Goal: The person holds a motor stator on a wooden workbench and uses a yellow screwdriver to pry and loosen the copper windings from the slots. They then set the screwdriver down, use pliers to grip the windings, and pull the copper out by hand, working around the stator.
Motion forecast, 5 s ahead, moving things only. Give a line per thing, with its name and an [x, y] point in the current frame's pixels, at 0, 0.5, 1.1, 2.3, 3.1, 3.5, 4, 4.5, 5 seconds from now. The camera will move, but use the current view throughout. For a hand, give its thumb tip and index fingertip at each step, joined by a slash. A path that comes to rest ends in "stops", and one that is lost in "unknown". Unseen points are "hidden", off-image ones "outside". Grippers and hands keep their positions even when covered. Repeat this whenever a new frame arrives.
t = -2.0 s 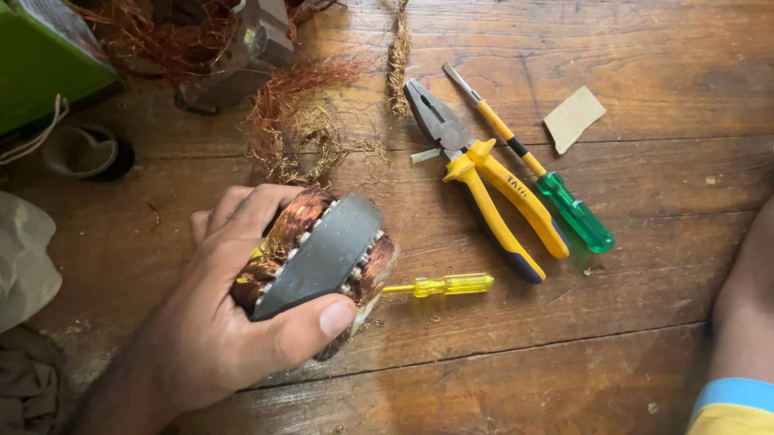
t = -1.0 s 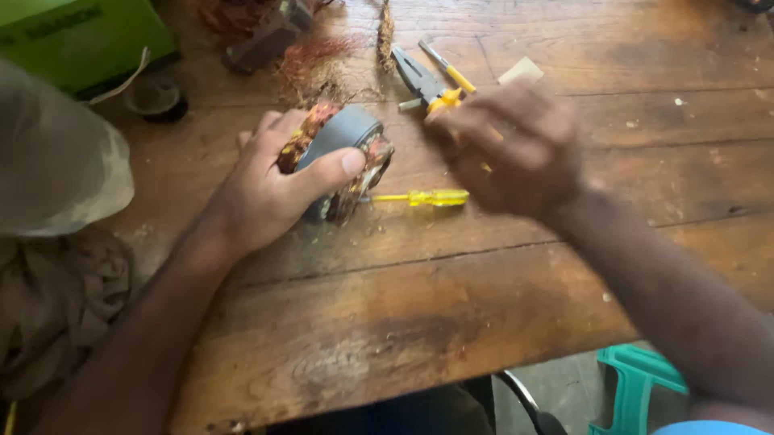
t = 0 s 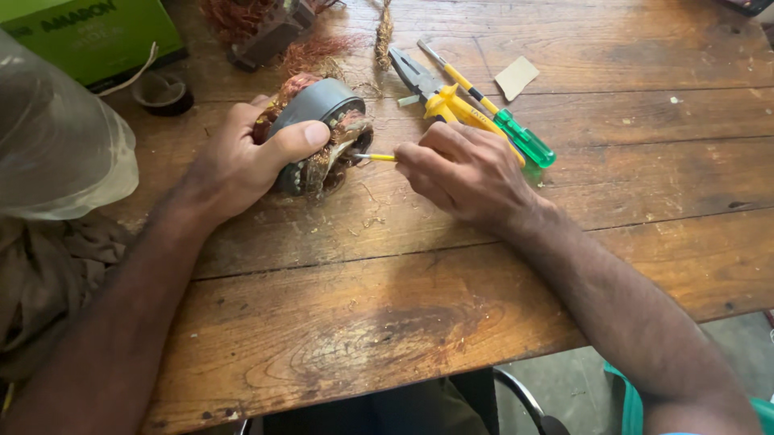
small yellow screwdriver: [392, 158] [403, 167] [406, 164] [406, 161] [407, 159] [417, 160] [425, 156] [404, 169] [394, 168]
left hand: [319, 135]/[328, 134] [316, 132]/[329, 126] [320, 131]/[336, 109] [331, 130]/[340, 145] [328, 128]/[334, 151] [325, 125]/[341, 144] [325, 127]/[338, 143] [325, 125]/[338, 143] [326, 121]/[336, 146]
right hand: [401, 170]/[399, 154] [403, 171]/[410, 162] [404, 168]/[412, 161] [409, 160]/[420, 160] [410, 157]/[419, 156] [398, 167]/[405, 148] [411, 161]/[422, 158] [388, 173]/[402, 170] [383, 171]/[398, 172]

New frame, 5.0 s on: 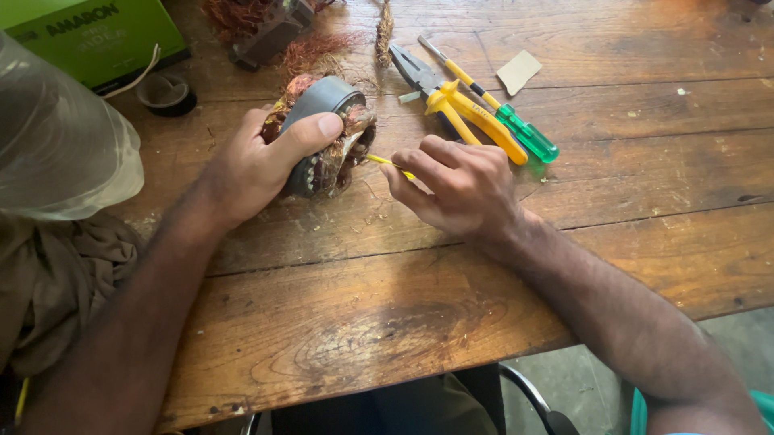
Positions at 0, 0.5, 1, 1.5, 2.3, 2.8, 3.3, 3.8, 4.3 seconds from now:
grey motor stator with copper windings: [321, 132] [321, 132] [321, 132] [320, 131] [321, 130] [322, 130] [322, 131] [325, 138] [339, 157]
small yellow screwdriver: [397, 167] [396, 166] [396, 166] [397, 165] [398, 166] [403, 166] [405, 166] [414, 173] [420, 182]
left hand: [328, 120]/[339, 146] [328, 119]/[340, 144] [327, 120]/[341, 141] [327, 119]/[336, 144] [328, 118]/[343, 141] [330, 117]/[340, 142] [329, 117]/[341, 140] [329, 135]/[341, 142] [343, 161]/[357, 152]
right hand: [386, 169]/[401, 170] [385, 170]/[400, 168] [384, 168]/[399, 168] [385, 168]/[399, 167] [386, 166]/[401, 167] [393, 166]/[405, 167] [394, 167]/[410, 170] [407, 175]/[424, 170] [412, 181]/[436, 180]

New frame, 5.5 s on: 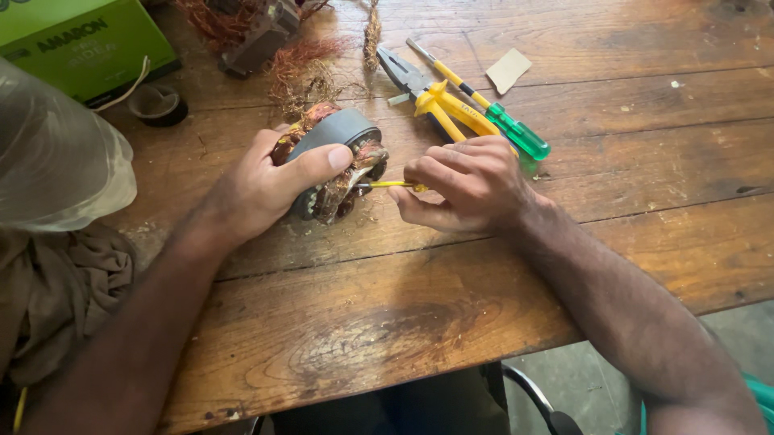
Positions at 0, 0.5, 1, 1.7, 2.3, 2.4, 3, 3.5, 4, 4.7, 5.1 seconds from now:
grey motor stator with copper windings: [329, 160] [328, 162] [325, 164] [324, 164] [324, 164] [324, 164] [326, 163] [326, 164] [328, 161] [335, 155] [321, 145]
small yellow screwdriver: [406, 185] [406, 189] [404, 190] [403, 188] [403, 189] [402, 189] [403, 188] [398, 192] [407, 185] [423, 172] [431, 162]
left hand: [341, 156]/[359, 159] [334, 166]/[350, 145] [306, 174]/[326, 175] [312, 175]/[318, 184] [311, 174]/[319, 184] [310, 174]/[319, 184] [312, 173]/[318, 186] [317, 170]/[323, 178] [323, 166]/[345, 158] [336, 144]/[360, 151] [298, 116]/[334, 152]
right hand: [398, 188]/[417, 179] [396, 191]/[415, 181] [396, 192]/[413, 183] [395, 191]/[411, 182] [393, 193]/[411, 183] [394, 193]/[411, 183] [394, 191]/[411, 183] [393, 195]/[417, 192] [400, 185]/[429, 186] [407, 178]/[439, 175] [413, 167]/[440, 166]

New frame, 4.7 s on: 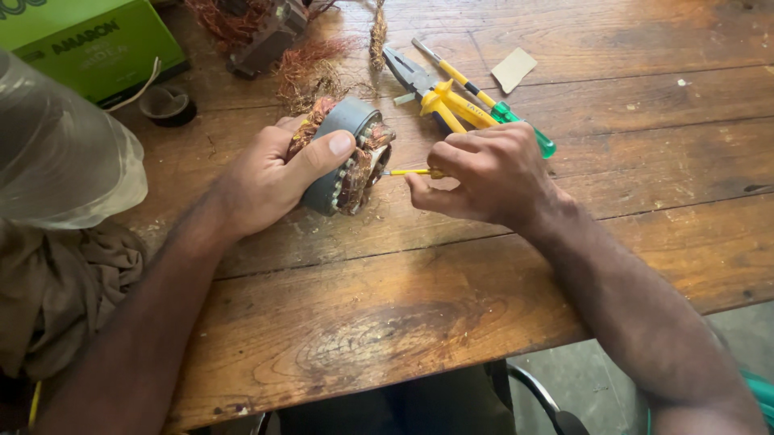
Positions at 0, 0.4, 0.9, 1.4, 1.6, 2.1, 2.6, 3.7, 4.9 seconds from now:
grey motor stator with copper windings: [340, 155] [325, 145] [331, 150] [344, 151] [343, 153] [346, 153] stops
small yellow screwdriver: [427, 172] [434, 161] [405, 191] [412, 190] [407, 196] [399, 199] [403, 195] [390, 196] [402, 188]
left hand: [341, 144]/[364, 151] [303, 116]/[339, 152] [313, 130]/[346, 151] [348, 139]/[360, 140] [357, 143]/[371, 136] [358, 140]/[351, 106] [370, 153]/[372, 130] [376, 191]/[365, 123] [380, 185]/[372, 134]
right hand: [411, 178]/[443, 174] [417, 167]/[444, 165] [392, 189]/[421, 194] [395, 196]/[422, 203] [391, 201]/[419, 208] [385, 203]/[397, 199] [381, 199]/[407, 174] [372, 203]/[357, 138] [376, 194]/[376, 122]

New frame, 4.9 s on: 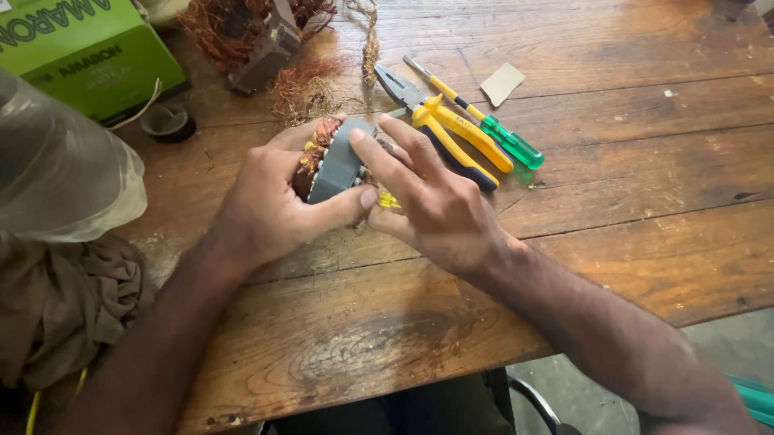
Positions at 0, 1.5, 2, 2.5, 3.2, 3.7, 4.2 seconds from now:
small yellow screwdriver: [387, 201] [402, 170] [394, 183] stops
left hand: [364, 198]/[358, 149] [361, 174]/[347, 140] [362, 170]/[355, 157] [363, 165]/[349, 147] [341, 161]/[336, 157] [326, 142]/[326, 164] [335, 148]/[338, 158]
right hand: [363, 207]/[360, 138] [405, 172]/[401, 159] [400, 185]/[392, 168] [398, 185]/[394, 173] [398, 190]/[393, 174] stops

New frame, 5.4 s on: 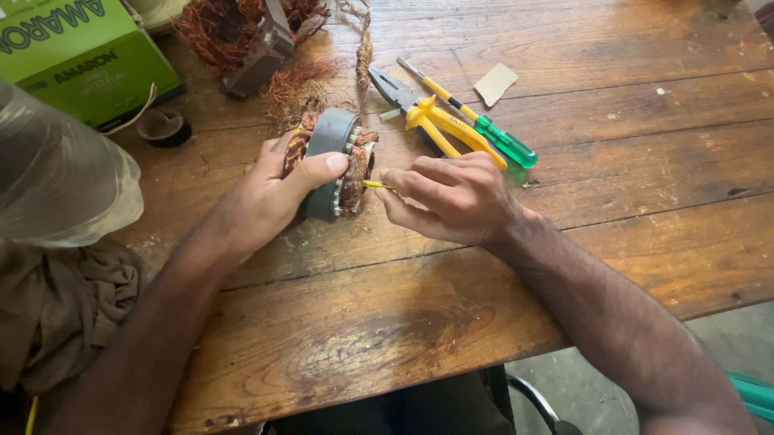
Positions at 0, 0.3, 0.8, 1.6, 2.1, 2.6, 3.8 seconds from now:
grey motor stator with copper windings: [329, 163] [327, 168] [332, 174] [332, 173] [350, 180] [341, 165] [335, 157]
small yellow screwdriver: [388, 186] [387, 185] [385, 187] [386, 188] [395, 191] [392, 182] [413, 158]
left hand: [335, 160]/[344, 148] [339, 161]/[336, 144] [349, 176]/[321, 127] [341, 158]/[336, 140] [375, 178]/[352, 151] [331, 154]/[332, 168] [322, 149]/[307, 113]
right hand: [389, 195]/[389, 179] [388, 194]/[390, 180] [389, 194]/[389, 180] [390, 193]/[389, 179] [395, 193]/[396, 183] [392, 186]/[391, 173] [398, 158]/[410, 154]

